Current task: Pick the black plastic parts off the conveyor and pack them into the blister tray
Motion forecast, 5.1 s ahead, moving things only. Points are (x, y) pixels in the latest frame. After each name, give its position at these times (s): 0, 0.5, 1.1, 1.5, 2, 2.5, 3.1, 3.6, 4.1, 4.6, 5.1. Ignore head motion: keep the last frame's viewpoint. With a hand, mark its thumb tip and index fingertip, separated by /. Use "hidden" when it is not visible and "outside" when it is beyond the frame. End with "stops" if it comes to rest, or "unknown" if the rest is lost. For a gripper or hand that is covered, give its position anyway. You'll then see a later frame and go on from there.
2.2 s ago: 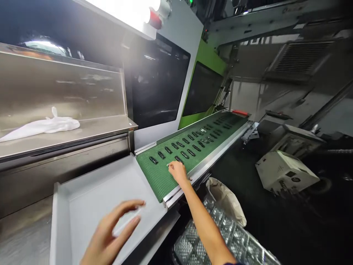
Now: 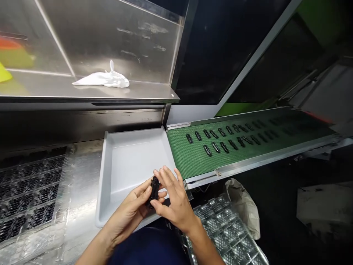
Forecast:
stack of black plastic parts: (154, 190) (151, 192) (76, 213) (64, 230) (124, 204) (166, 188) (142, 201) (127, 203) (135, 197) (144, 192) (141, 175)
black plastic part: (190, 138) (190, 138) (72, 213) (57, 232) (126, 202) (170, 186) (146, 199) hidden hidden hidden hidden
black plastic part: (207, 150) (207, 150) (207, 150) (207, 150) (207, 150) (207, 150) (207, 150) (201, 151) (157, 196) (155, 192) hidden
left hand: (154, 186)/(161, 175) (153, 191)/(156, 183) (86, 208)/(93, 195) (69, 229)/(87, 214) (126, 207)/(138, 195) (168, 190)/(175, 186) (150, 200)/(160, 195) (131, 202)/(140, 197) unknown
right hand: (152, 200)/(157, 170) (177, 148)/(177, 143) (92, 213)/(84, 206) (61, 264)/(76, 199) (121, 231)/(136, 177) (162, 211)/(178, 168) (139, 229)/(154, 177) (196, 152)/(195, 152) (150, 196)/(146, 184) (145, 213)/(146, 171) (176, 141)/(176, 138)

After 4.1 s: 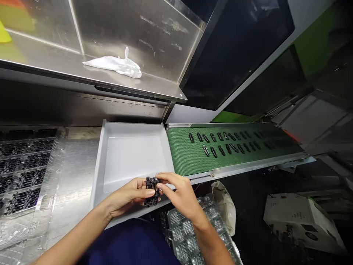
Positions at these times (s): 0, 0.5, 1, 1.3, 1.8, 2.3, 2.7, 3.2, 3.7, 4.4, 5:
stack of black plastic parts: (144, 187) (152, 183) (146, 167) (142, 162) (115, 181) (109, 187) (145, 177) (131, 170) (91, 186) (88, 200) (130, 186)
black plastic part: (191, 138) (191, 138) (191, 138) (177, 143) (131, 181) (124, 187) hidden hidden hidden hidden hidden
black plastic part: (200, 137) (200, 137) (200, 137) (200, 137) (200, 137) (200, 137) (200, 137) (181, 142) (157, 150) (105, 196) (139, 186)
right hand: (157, 187)/(153, 175) (151, 203)/(155, 163) (179, 139)/(179, 137) (178, 139)/(177, 137) (120, 201)/(124, 173) (106, 216)/(116, 167) (189, 138)/(189, 136) (184, 141)/(185, 137) (156, 147)/(155, 147) (88, 232)/(86, 185) (135, 210)/(135, 180)

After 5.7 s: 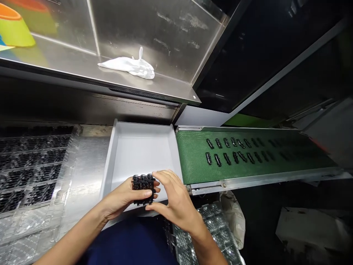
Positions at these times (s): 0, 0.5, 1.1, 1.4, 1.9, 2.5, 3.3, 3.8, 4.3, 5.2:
stack of black plastic parts: (143, 189) (141, 184) (124, 200) (90, 211) (54, 237) (3, 261) (29, 225) (29, 221) stops
black plastic part: (208, 158) (201, 157) (162, 172) (100, 205) (35, 248) hidden hidden hidden hidden hidden
second stack of black plastic parts: hidden hidden hidden hidden hidden hidden hidden hidden (207, 142) (154, 187)
left hand: (153, 191)/(156, 183) (151, 186)/(154, 178) (127, 197)/(136, 194) (92, 212)/(105, 197) (49, 242)/(74, 216) outside/(16, 241) unknown
right hand: (145, 210)/(151, 173) (204, 157)/(204, 156) (168, 174)/(167, 171) (106, 223)/(103, 217) outside/(38, 220) (4, 254)/(26, 230) (17, 241)/(23, 218) (8, 245)/(36, 202) (204, 142)/(204, 140) (162, 185)/(154, 187)

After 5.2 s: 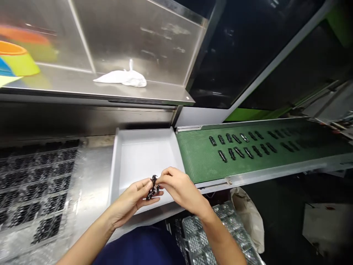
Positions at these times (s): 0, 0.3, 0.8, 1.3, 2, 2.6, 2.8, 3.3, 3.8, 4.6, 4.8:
second stack of black plastic parts: (153, 188) (112, 202) (116, 205) (165, 178) (113, 200) (122, 205) (148, 194) (155, 189) (107, 207) (136, 203) (149, 195)
black plastic part: (212, 141) (212, 141) (212, 141) (211, 139) (126, 195) (130, 203) hidden hidden hidden hidden hidden
black plastic part: (222, 156) (222, 156) (222, 156) (222, 156) (222, 156) (222, 156) (222, 156) (167, 198) (106, 209) (140, 203) (158, 194)
left hand: (154, 181)/(161, 182) (113, 196)/(125, 193) (116, 202)/(129, 194) (166, 175)/(170, 171) (116, 199)/(127, 191) (123, 203)/(134, 195) (151, 194)/(157, 188) (161, 190)/(164, 186) (112, 208)/(121, 199) (139, 201)/(148, 195) (156, 194)/(161, 192)
right hand: (161, 185)/(153, 187) (108, 222)/(115, 179) (108, 239)/(116, 179) (210, 136)/(210, 135) (115, 221)/(117, 193) (123, 226)/(133, 181) (201, 158)/(202, 154) (174, 193)/(167, 193) (108, 233)/(112, 185) (141, 219)/(141, 178) (152, 216)/(165, 169)

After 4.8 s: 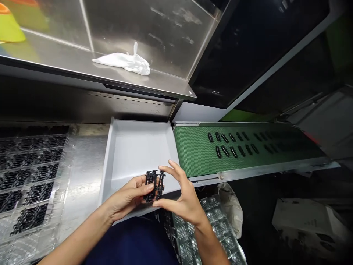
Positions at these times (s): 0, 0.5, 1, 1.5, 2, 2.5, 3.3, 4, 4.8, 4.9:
second stack of black plastic parts: (150, 186) (178, 179) (177, 176) (156, 176) (108, 199) (107, 198) (166, 166) (99, 173) (120, 173) (126, 170)
black plastic part: (161, 185) (186, 176) hidden hidden hidden hidden hidden hidden hidden hidden
black plastic part: (218, 152) (218, 152) (218, 152) (202, 153) (119, 192) (118, 196) hidden hidden hidden hidden
black plastic part: (210, 137) (210, 137) (210, 137) (210, 137) (210, 137) (210, 137) (168, 141) (148, 142) (136, 175) (146, 173)
left hand: (158, 185)/(161, 183) (185, 179)/(187, 179) (184, 177)/(186, 176) (164, 176)/(167, 174) (117, 195)/(124, 190) (115, 194)/(123, 188) (174, 165)/(175, 164) (110, 168)/(110, 164) (127, 167)/(132, 164) (135, 166)/(139, 164)
right hand: (152, 206)/(167, 161) (175, 198)/(190, 159) (176, 194)/(190, 155) (205, 154)/(201, 156) (122, 191)/(117, 187) (106, 226)/(119, 176) (184, 144)/(182, 141) (142, 138)/(144, 136) (124, 188)/(130, 151) (135, 186)/(143, 151)

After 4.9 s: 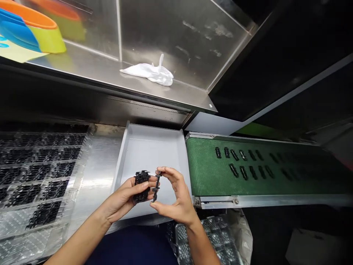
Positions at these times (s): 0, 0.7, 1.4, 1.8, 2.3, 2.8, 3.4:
second stack of black plastic parts: (141, 186) (164, 191) (159, 185) (129, 191) (98, 209) (126, 213) (175, 199)
black plastic part: (157, 185) (161, 192) hidden hidden hidden hidden hidden
black plastic part: (218, 152) (218, 152) (217, 151) (145, 184) (120, 202) (139, 218) (184, 202)
left hand: (151, 184)/(153, 180) (170, 189)/(175, 186) (168, 186)/(169, 177) (141, 189)/(144, 179) (110, 207)/(119, 193) (136, 212)/(141, 201) (184, 202)/(185, 193)
right hand: (149, 206)/(162, 170) (167, 211)/(181, 175) (215, 146)/(215, 147) (154, 187)/(151, 180) (125, 204)/(127, 198) (129, 247)/(142, 194) (173, 220)/(183, 186)

